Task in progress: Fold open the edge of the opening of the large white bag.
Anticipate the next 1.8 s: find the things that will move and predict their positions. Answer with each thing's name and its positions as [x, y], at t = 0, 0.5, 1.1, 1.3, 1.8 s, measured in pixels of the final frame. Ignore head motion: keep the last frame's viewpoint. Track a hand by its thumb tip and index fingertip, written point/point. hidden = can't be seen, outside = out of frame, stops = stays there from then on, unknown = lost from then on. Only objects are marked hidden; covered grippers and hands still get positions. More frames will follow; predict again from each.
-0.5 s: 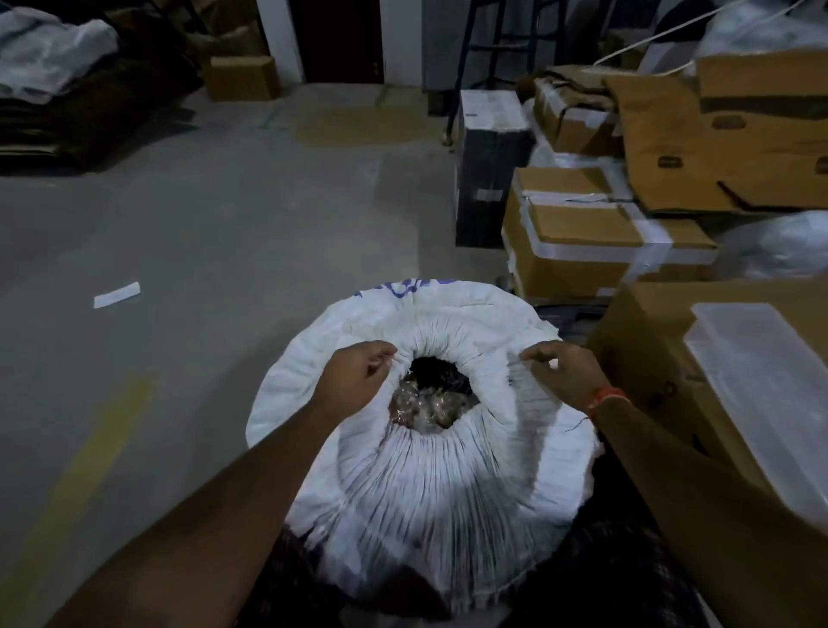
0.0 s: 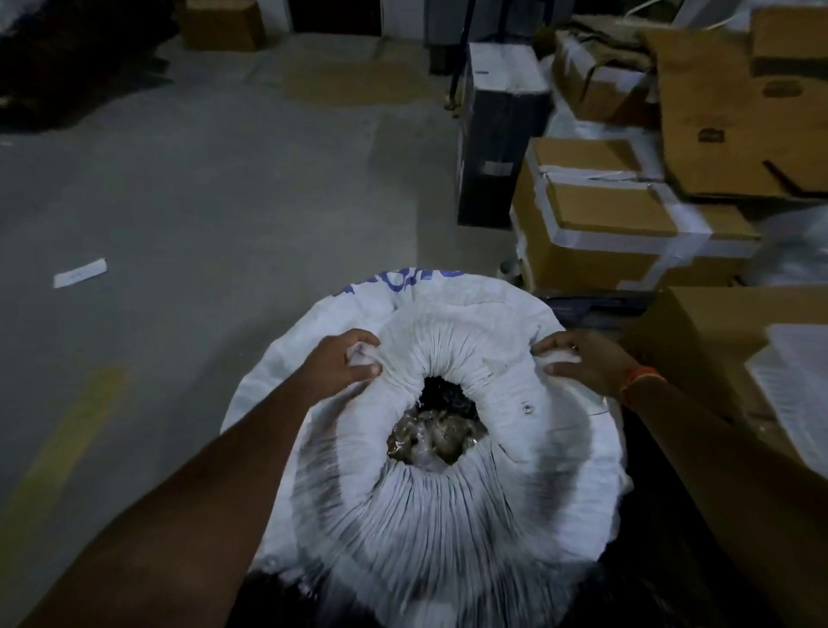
large white woven bag: [427, 447] [425, 434] [422, 469] [422, 485] [420, 499]
left hand: [378, 371]/[378, 351] [318, 330]/[318, 342] outside/[392, 508] outside/[396, 539] outside/[417, 608]
right hand: [547, 373]/[535, 358] [508, 306]/[494, 299] [527, 605]/[478, 509] [529, 610]/[483, 528] [553, 618]/[524, 589]

